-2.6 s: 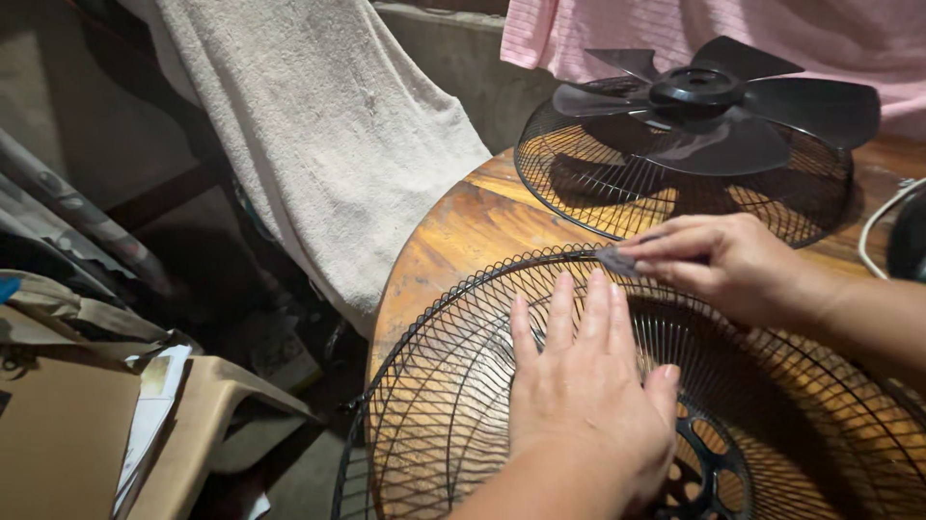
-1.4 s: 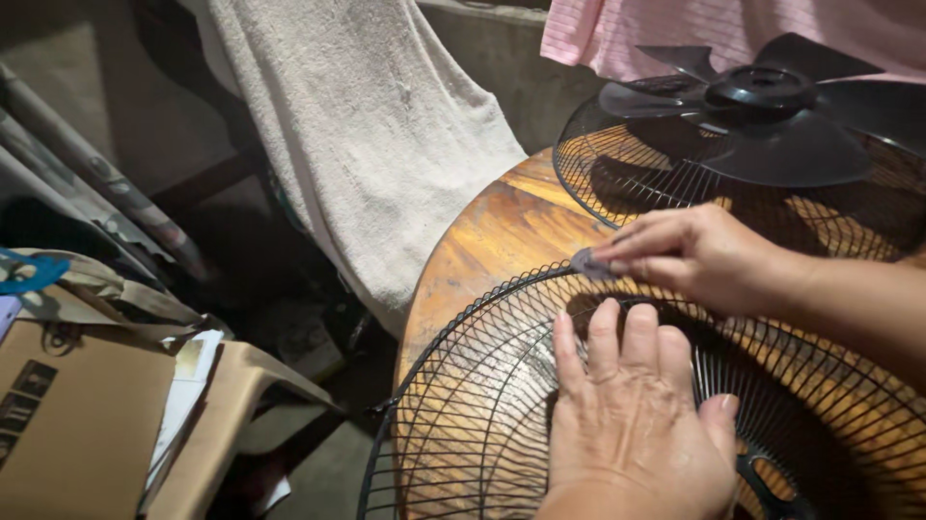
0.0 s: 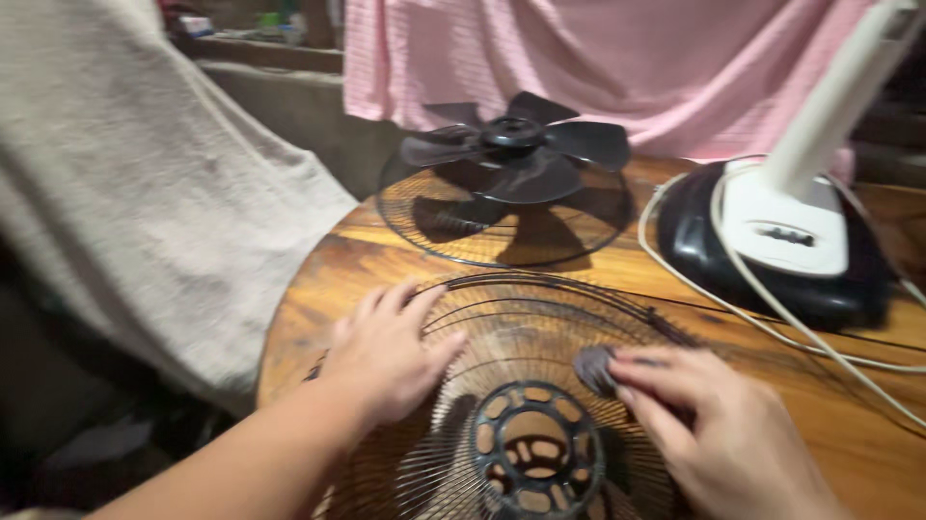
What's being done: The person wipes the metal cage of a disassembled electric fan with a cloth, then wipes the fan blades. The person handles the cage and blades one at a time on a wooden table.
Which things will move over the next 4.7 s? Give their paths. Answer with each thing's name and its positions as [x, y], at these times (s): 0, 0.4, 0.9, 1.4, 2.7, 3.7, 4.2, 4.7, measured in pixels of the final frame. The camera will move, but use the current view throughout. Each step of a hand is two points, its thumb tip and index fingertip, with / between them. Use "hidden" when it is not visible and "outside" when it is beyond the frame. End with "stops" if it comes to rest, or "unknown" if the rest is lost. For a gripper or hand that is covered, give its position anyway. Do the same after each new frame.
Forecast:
large black wire fan cage with ring hub: [537, 445] [574, 430] [535, 411] [636, 433] [645, 431] [660, 429] [663, 449] [591, 451]
small gray cloth: [595, 368] [610, 349] [549, 313] [573, 375] [505, 395] [473, 389] [490, 409] [507, 430]
left hand: [468, 334]/[439, 278] [459, 354]/[412, 307] [409, 379]/[338, 328] [501, 419]/[400, 400] [509, 360]/[549, 321] [508, 358]/[542, 346] [510, 357]/[549, 340] [453, 452]/[482, 375]
right hand: [628, 400]/[615, 368] [629, 368]/[621, 333] [569, 324]/[555, 302] [598, 383]/[592, 353] [502, 421]/[520, 395] [465, 428]/[478, 396] outside [507, 473]/[514, 438]

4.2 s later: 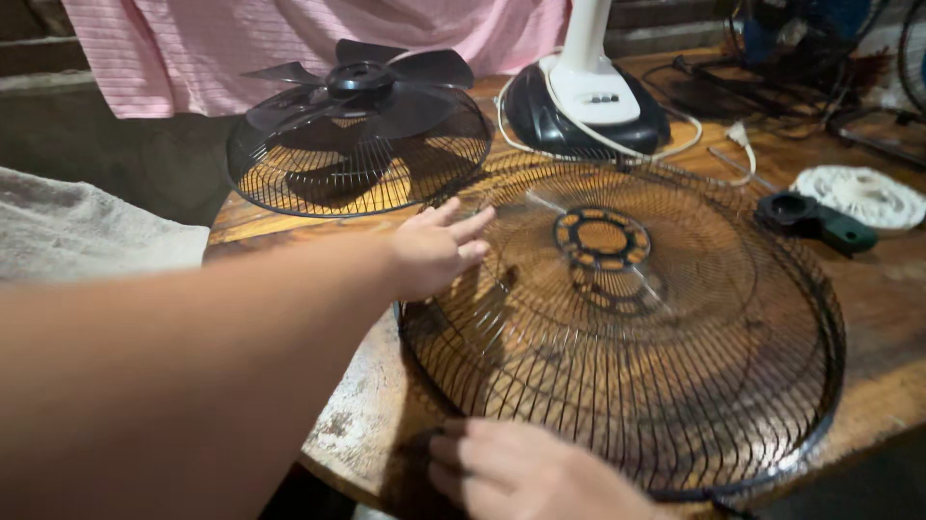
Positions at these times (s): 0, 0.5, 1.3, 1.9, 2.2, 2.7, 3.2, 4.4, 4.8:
large black wire fan cage with ring hub: [603, 257] [589, 256] [589, 271] [555, 287] [558, 282] [565, 286] [550, 284] [571, 282] [567, 279]
small gray cloth: [504, 277] [524, 284] [558, 314] [545, 322] [573, 370] [559, 320] [600, 336] [661, 334] [731, 353]
left hand: [469, 259]/[488, 233] [494, 324]/[478, 263] [499, 376]/[453, 314] [501, 351]/[494, 278] [472, 335]/[487, 275] [524, 325]/[488, 272] [501, 340]/[484, 268] [572, 304]/[496, 265] [574, 302]/[497, 264]
right hand: [470, 492]/[437, 458] [542, 310]/[530, 289] [585, 343]/[568, 320] [581, 338]/[555, 315] [626, 425]/[595, 384] [576, 346]/[562, 325] [631, 356]/[604, 327] [680, 352]/[660, 338] [768, 369]/[740, 345]

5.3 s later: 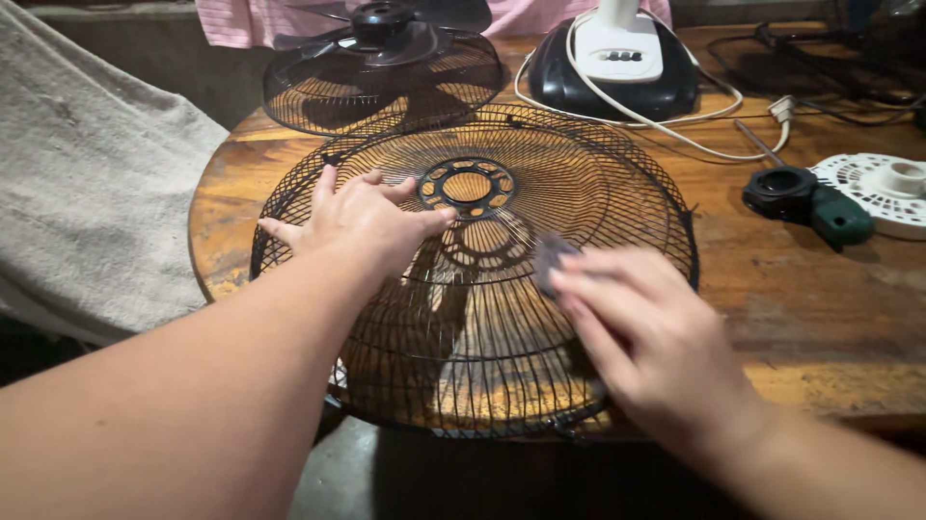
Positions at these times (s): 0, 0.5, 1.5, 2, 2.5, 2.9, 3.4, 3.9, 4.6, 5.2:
large black wire fan cage with ring hub: [467, 205] [468, 205] [474, 203] [475, 202] [470, 201] [468, 199] [467, 201] [483, 202] [444, 131] outside
small gray cloth: [551, 264] [515, 205] [582, 184] [553, 160] [641, 171] [574, 149] [682, 201] [709, 269] [760, 167] [648, 125]
left hand: [453, 221]/[409, 181] [455, 220]/[410, 179] [458, 222]/[413, 180] [462, 227]/[415, 182] [456, 226]/[410, 185] [456, 224]/[412, 185] [455, 223]/[412, 182] [493, 335]/[522, 276] [525, 246]/[554, 160] outside
right hand: [576, 308]/[564, 282] [528, 228]/[523, 216] [594, 204]/[589, 188] [566, 169]/[558, 162] [649, 187]/[651, 177] [602, 158]/[600, 143] [682, 210]/[695, 204] [706, 246]/[725, 240] [792, 101]/[808, 67] [646, 34]/[630, 24]

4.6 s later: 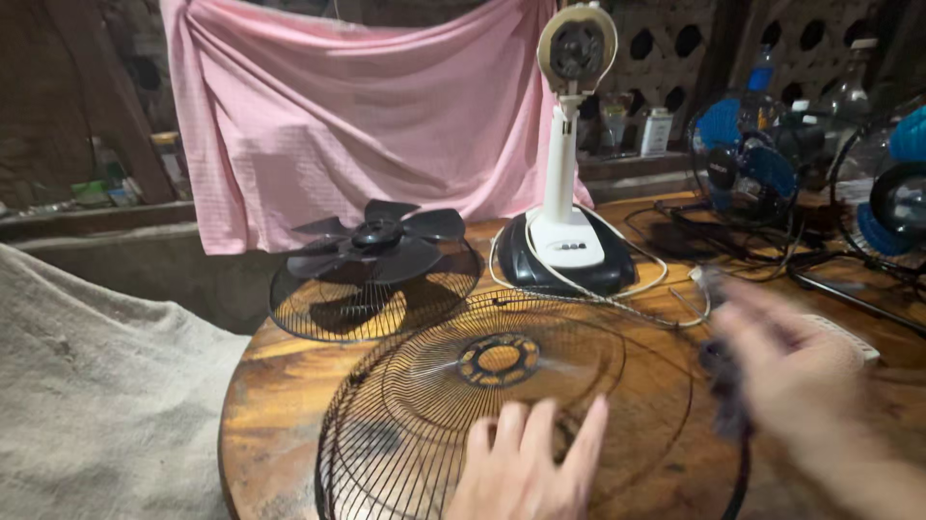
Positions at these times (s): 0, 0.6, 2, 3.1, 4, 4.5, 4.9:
large black wire fan cage with ring hub: [499, 370] [447, 281] [515, 415] [518, 409] [523, 404] [518, 397] [534, 409]
small gray cloth: [721, 361] [642, 347] [544, 403] [507, 362] [463, 409] [485, 374] [504, 360]
left hand: [581, 456]/[594, 392] [282, 167]/[339, 202] [488, 511]/[440, 379] [495, 516]/[439, 378] outside/[435, 383] outside/[439, 382] [478, 518]/[457, 373]
right hand: [725, 320]/[724, 293] [626, 293]/[608, 278] [548, 417]/[553, 396] [512, 375]/[504, 363] [490, 435]/[473, 411] [495, 397]/[484, 378] [522, 364]/[506, 351]

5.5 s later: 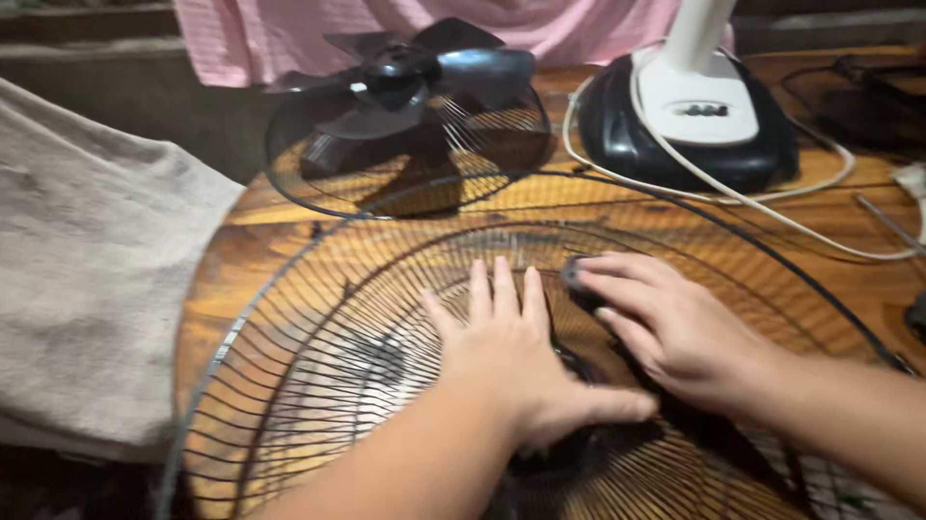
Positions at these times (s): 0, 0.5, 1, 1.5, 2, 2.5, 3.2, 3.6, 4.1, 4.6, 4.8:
large black wire fan cage with ring hub: [550, 397] [540, 398] [540, 399] [548, 402] [516, 403] [518, 403] [530, 409] [522, 400] [538, 407] [529, 422] [524, 422]
small gray cloth: [577, 277] [605, 237] [576, 233] [525, 207] [515, 271] [478, 242] [466, 284] [394, 251] [390, 261] [474, 237] [545, 233]
left hand: [631, 413]/[521, 270] [651, 426]/[525, 270] [647, 433]/[523, 270] [644, 437]/[502, 265] [601, 409]/[473, 267] [599, 414]/[449, 274] [592, 404]/[477, 300] [583, 393]/[495, 304] [570, 408]/[520, 339] [583, 487]/[540, 343] [566, 494]/[549, 347]
right hand: [607, 318]/[582, 281] [660, 276]/[619, 238] [621, 263]/[587, 228] [566, 242]/[533, 209] [580, 301]/[538, 275] [531, 270]/[489, 251] [512, 293]/[466, 285] [457, 277]/[408, 264] [445, 264]/[399, 254] [523, 267]/[484, 240] [580, 269]/[553, 234]

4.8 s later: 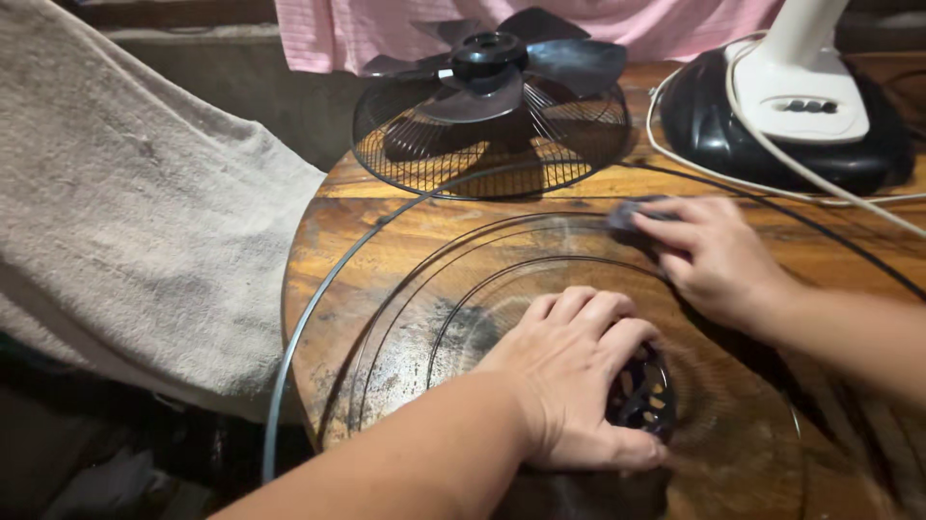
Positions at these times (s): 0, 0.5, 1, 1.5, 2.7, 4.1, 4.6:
large black wire fan cage with ring hub: [615, 393] [635, 395] [625, 379] [624, 381] [626, 388] [620, 388] [626, 381]
small gray cloth: [628, 218] [707, 278] [702, 207] [643, 236] [590, 262] [520, 253] [491, 229]
left hand: [662, 462]/[641, 323] [696, 423]/[555, 276] [676, 411]/[558, 267] [674, 417]/[561, 275] [669, 427]/[571, 275] [673, 424]/[587, 227] [680, 431]/[578, 228]
right hand: [663, 255]/[637, 219] [742, 314]/[713, 288] [735, 258]/[698, 225] [708, 258]/[657, 219] [639, 273]/[585, 264] [581, 271]/[544, 269] [542, 246]/[507, 233]

